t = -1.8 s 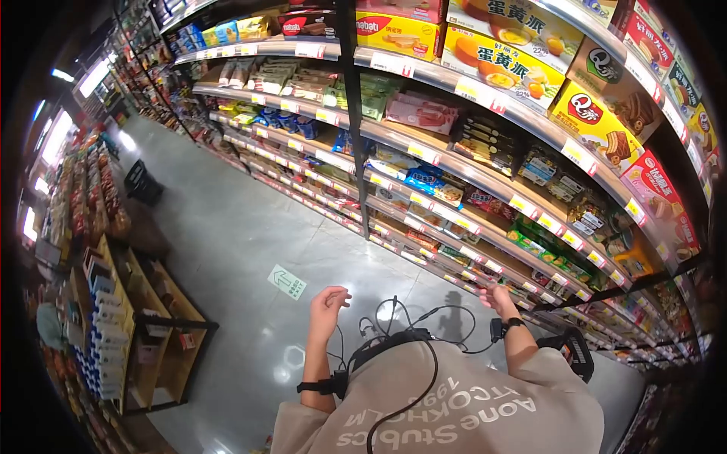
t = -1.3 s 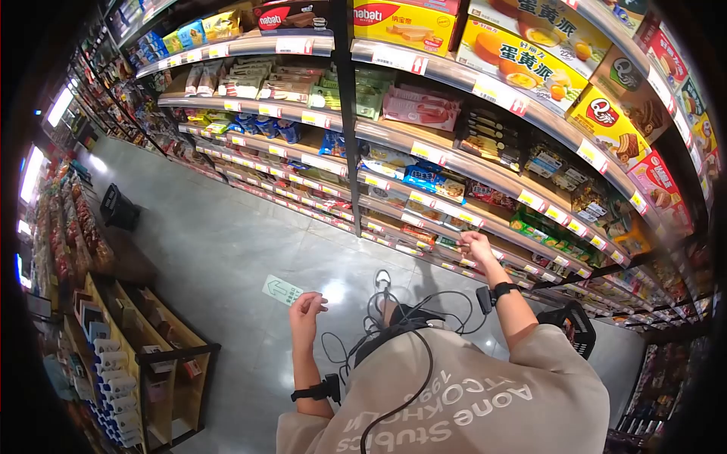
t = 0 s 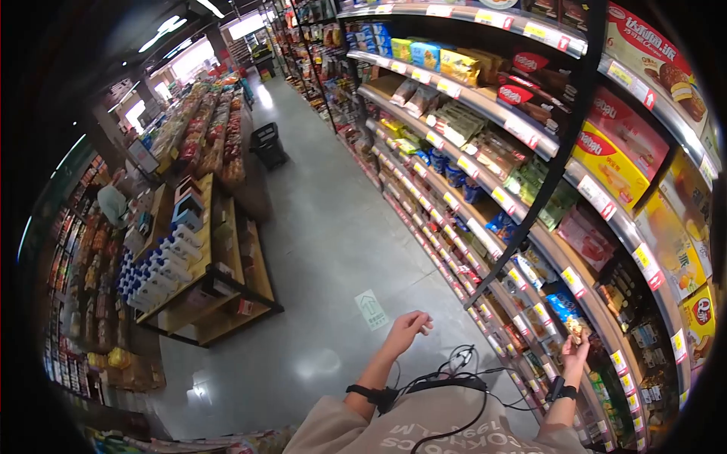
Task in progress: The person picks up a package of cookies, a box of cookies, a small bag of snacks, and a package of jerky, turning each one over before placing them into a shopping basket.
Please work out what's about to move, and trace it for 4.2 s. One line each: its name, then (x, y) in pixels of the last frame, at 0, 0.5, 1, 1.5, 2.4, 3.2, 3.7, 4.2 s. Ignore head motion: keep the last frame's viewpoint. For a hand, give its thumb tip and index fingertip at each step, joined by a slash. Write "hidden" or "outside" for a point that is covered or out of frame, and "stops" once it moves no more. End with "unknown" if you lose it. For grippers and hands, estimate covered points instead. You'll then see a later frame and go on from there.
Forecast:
blue Chips Ahoy cookie package: (566, 314) (551, 365) (531, 443) outside outside hidden hidden outside
left hand: (426, 314)/(431, 321) (446, 353)/(451, 359) (507, 435)/(516, 421) outside outside unknown
right hand: (584, 330)/(578, 331) (568, 387)/(563, 383) outside/(546, 452) outside unknown

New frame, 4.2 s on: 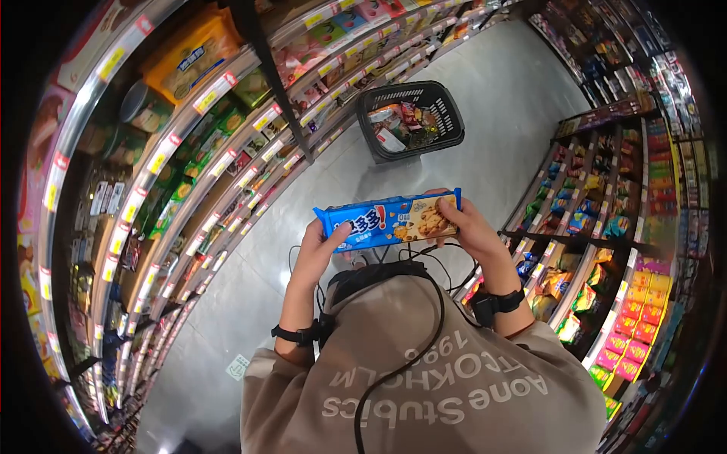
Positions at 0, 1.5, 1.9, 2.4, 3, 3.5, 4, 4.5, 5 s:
blue Chips Ahoy cookie package: (389, 221) (397, 211) (423, 158) (408, 145) (395, 142) (395, 142) hidden hidden hidden
left hand: (349, 226)/(351, 223) (369, 223)/(362, 193) (372, 202)/(362, 175) (404, 144)/(393, 142) (407, 134)/(392, 131) (356, 268)/(333, 267) (329, 377)/(315, 372) (308, 413)/(298, 407) (246, 446)/(243, 441)
right hand: (440, 200)/(424, 200) (450, 210)/(446, 191) (446, 157)/(440, 161) (419, 132)/(420, 139) (413, 133)/(417, 139) (355, 130)/(356, 132) (245, 195)/(246, 197) (244, 257)/(246, 256) (205, 299)/(206, 298)

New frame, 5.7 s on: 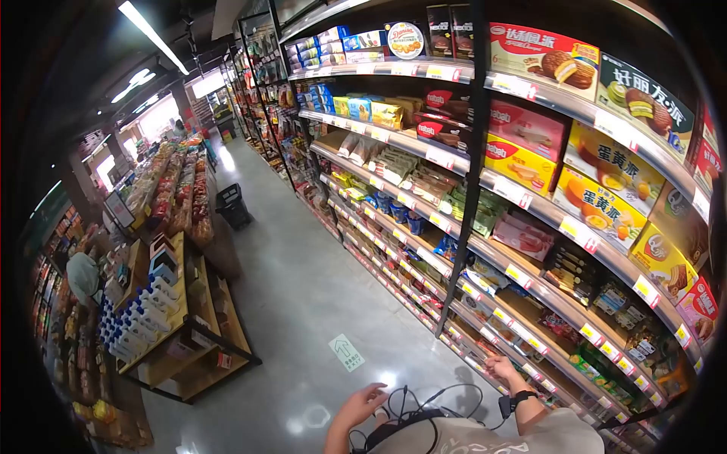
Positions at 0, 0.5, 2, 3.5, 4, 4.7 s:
Danisa butter cookie box: (404, 40) (404, 40) (404, 40) (378, 23) (329, 78) (341, 199)
left hand: (387, 396)/(384, 386) (329, 324)/(334, 318) (375, 62)/(375, 52) (391, 34)/(377, 17) (335, 83)/(321, 70) (342, 192)/(356, 179)
right hand: (487, 364)/(485, 363) (445, 321)/(442, 321) (445, 291)/(443, 292) (441, 349)/(445, 350) (455, 328)/(453, 330) (425, 254)/(423, 260)

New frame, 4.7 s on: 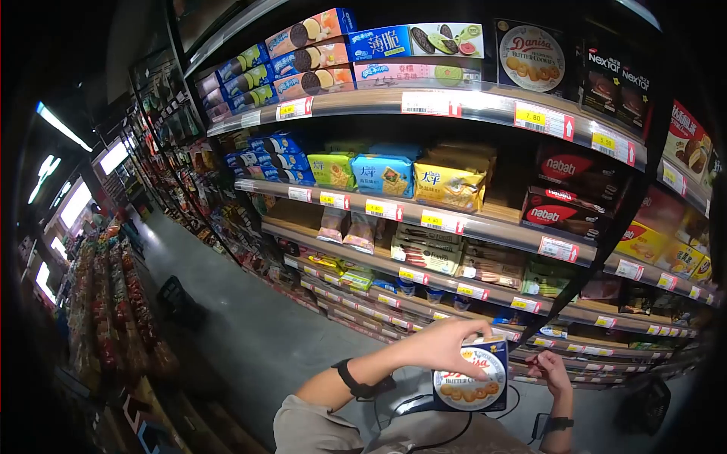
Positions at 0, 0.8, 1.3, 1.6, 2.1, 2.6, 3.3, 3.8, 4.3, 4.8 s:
Danisa butter cookie box: (470, 376) (527, 443) outside hidden hidden hidden hidden hidden hidden hidden
left hand: (481, 373)/(486, 338) (536, 442)/(546, 421) outside/(610, 443) unknown
right hand: (540, 355)/(537, 361) outside/(560, 428) unknown

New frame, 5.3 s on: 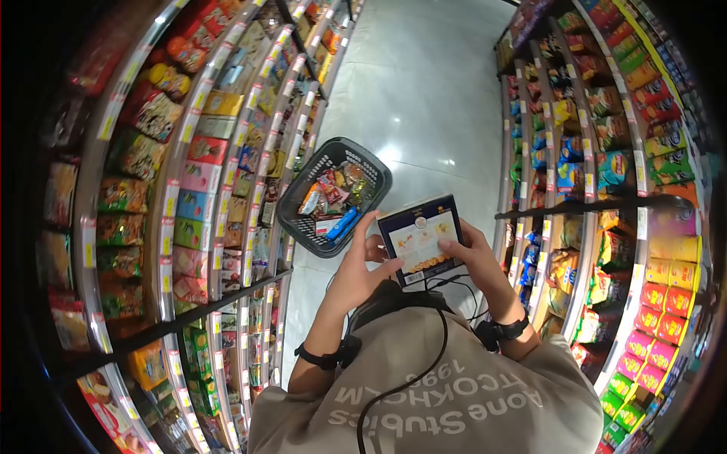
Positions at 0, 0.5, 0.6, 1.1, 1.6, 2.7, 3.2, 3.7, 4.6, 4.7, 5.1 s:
Danisa butter cookie box: (423, 241) (420, 166) (410, 152) (370, 174) (343, 173) hidden hidden hidden hidden hidden hidden
left hand: (400, 266)/(377, 214) (393, 184)/(366, 139) (369, 183)/(336, 144) (314, 204)/(299, 192) (304, 237)/(291, 231) outside outside outside outside outside outside
right hand: (441, 242)/(435, 226) (454, 177)/(443, 164) (442, 151)/(433, 144) (372, 170)/(378, 168) (359, 183)/(363, 185) (295, 282)/(297, 281) (281, 296)/(284, 292) (268, 382)/(270, 380) (274, 430)/(276, 427) (271, 430)/(273, 427) (260, 444)/(263, 444)

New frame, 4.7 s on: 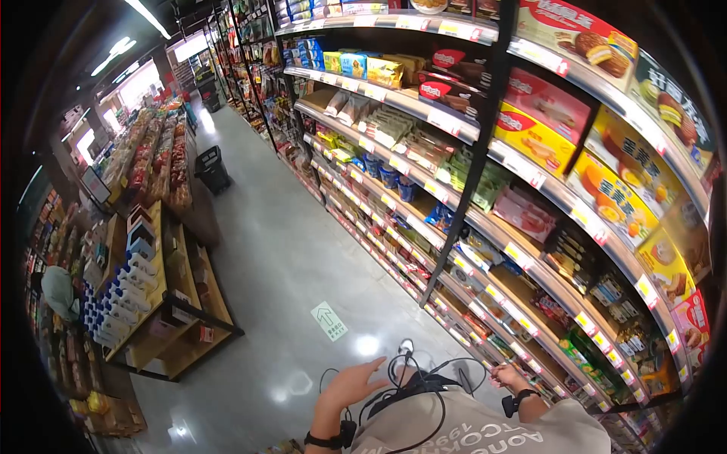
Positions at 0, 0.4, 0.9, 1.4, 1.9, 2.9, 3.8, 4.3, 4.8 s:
blue Oreo cookie box: (310, 44) (310, 44) (310, 44) (310, 44) (310, 44) (314, 41) (283, 69) (284, 133) (266, 163)
left hand: (388, 381)/(383, 357) (351, 279)/(345, 261) (341, 227)/(337, 216) (308, 170)/(315, 163) (277, 164)/(284, 158) (305, 52)/(306, 34) (278, 70)/(283, 55) (275, 131)/(288, 126) (262, 152)/(288, 146)
right hand: (492, 373)/(489, 373) (453, 305)/(449, 307) (421, 263)/(420, 268) (398, 263)/(396, 265) (363, 246)/(366, 248) (367, 207)/(364, 209) (351, 196)/(351, 201) (260, 130)/(281, 118) (260, 170)/(265, 167)

